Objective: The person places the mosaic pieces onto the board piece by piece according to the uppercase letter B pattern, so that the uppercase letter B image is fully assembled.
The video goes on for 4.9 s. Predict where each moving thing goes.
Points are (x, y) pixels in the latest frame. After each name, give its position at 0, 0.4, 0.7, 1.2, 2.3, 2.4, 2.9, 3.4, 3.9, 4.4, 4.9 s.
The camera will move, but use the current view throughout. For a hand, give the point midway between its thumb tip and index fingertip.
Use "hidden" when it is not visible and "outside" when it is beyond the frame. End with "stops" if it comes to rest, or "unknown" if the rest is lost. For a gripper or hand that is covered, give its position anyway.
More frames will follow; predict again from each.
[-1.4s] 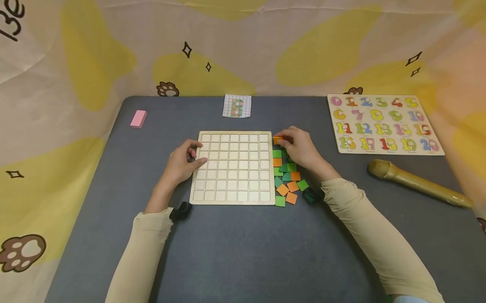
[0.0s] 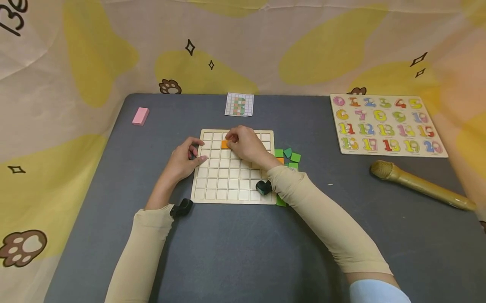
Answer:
green square tile: (279, 153) (279, 153) (279, 153) (279, 154) (238, 145) stops
right hand: (224, 143) (245, 142) (263, 141) (277, 154) (235, 143) (233, 142) (235, 143) (265, 142) (284, 154) stops

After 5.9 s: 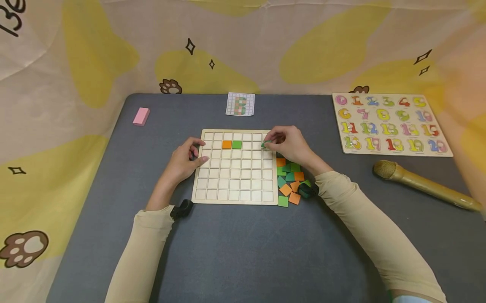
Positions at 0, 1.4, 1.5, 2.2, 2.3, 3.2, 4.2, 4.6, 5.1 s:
teal quarter-circle tile: (264, 146) (246, 145) stops
green square tile: (299, 159) (299, 159) (299, 159) (299, 159) (299, 159) (303, 160) (274, 147) (250, 151) (234, 152)
right hand: (262, 144) (246, 146) (246, 146) (267, 148) (275, 150) (299, 162) (271, 147) (247, 150) (232, 151)

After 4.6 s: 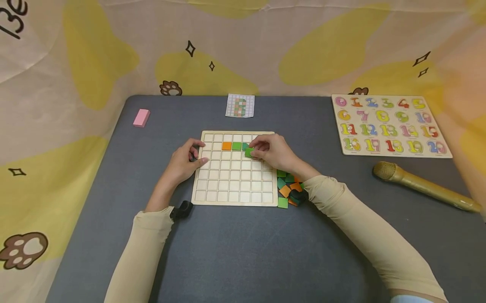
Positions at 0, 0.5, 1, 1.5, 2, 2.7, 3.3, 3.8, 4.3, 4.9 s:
green square tile: (250, 152) (234, 153) (226, 155) stops
orange square tile: (281, 163) (281, 163) (281, 163) (281, 163) (281, 163) (281, 163) (282, 152) (256, 145) (246, 153) (246, 155)
right hand: (247, 151) (232, 153) (224, 153) (224, 154) (236, 150) (279, 156) (279, 154) (252, 146) (243, 151) (247, 154)

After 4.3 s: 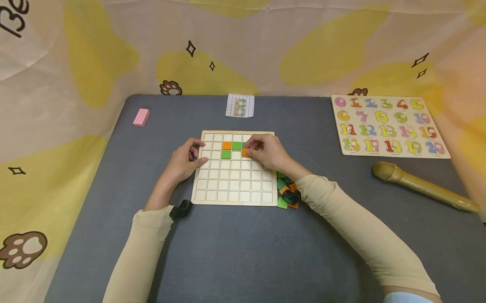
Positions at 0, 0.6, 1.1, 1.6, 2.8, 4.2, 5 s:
orange square tile: (299, 177) (299, 177) (299, 177) (299, 177) (284, 153) (225, 164) (225, 164)
right hand: (243, 151) (247, 154) (272, 153) (290, 173) (280, 156) (223, 162) (263, 159)

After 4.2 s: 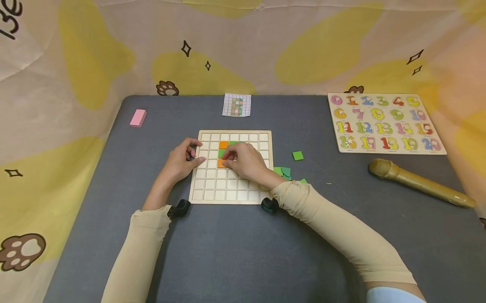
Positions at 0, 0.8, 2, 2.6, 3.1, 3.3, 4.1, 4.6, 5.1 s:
green square tile: (278, 171) (278, 171) (266, 161) (241, 162) (234, 163) stops
right hand: (220, 162) (260, 157) (263, 160) (239, 159) (231, 161) (231, 162) (257, 162) (286, 168) (286, 168)

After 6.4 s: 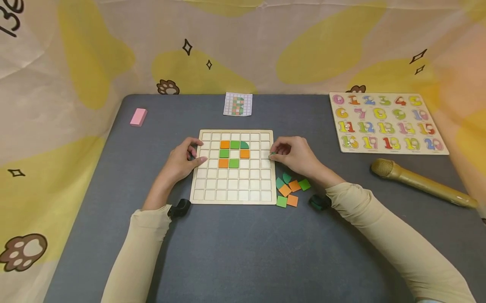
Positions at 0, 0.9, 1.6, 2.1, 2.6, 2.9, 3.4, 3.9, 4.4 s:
teal quarter-circle tile: (273, 156) (244, 163) (244, 163) (244, 163) (244, 163) (244, 163) (244, 163) (244, 163) hidden
green square tile: (301, 159) (301, 159) (301, 159) (306, 165) (311, 170) (308, 172) (284, 161) (247, 170) (228, 171)
green square tile: (305, 184) (305, 184) (305, 184) (305, 184) (305, 184) (301, 180) (297, 175) stops
right hand: (267, 155) (240, 162) (250, 157) (277, 168) (300, 179) (301, 176) (279, 163) (243, 169) (225, 170)

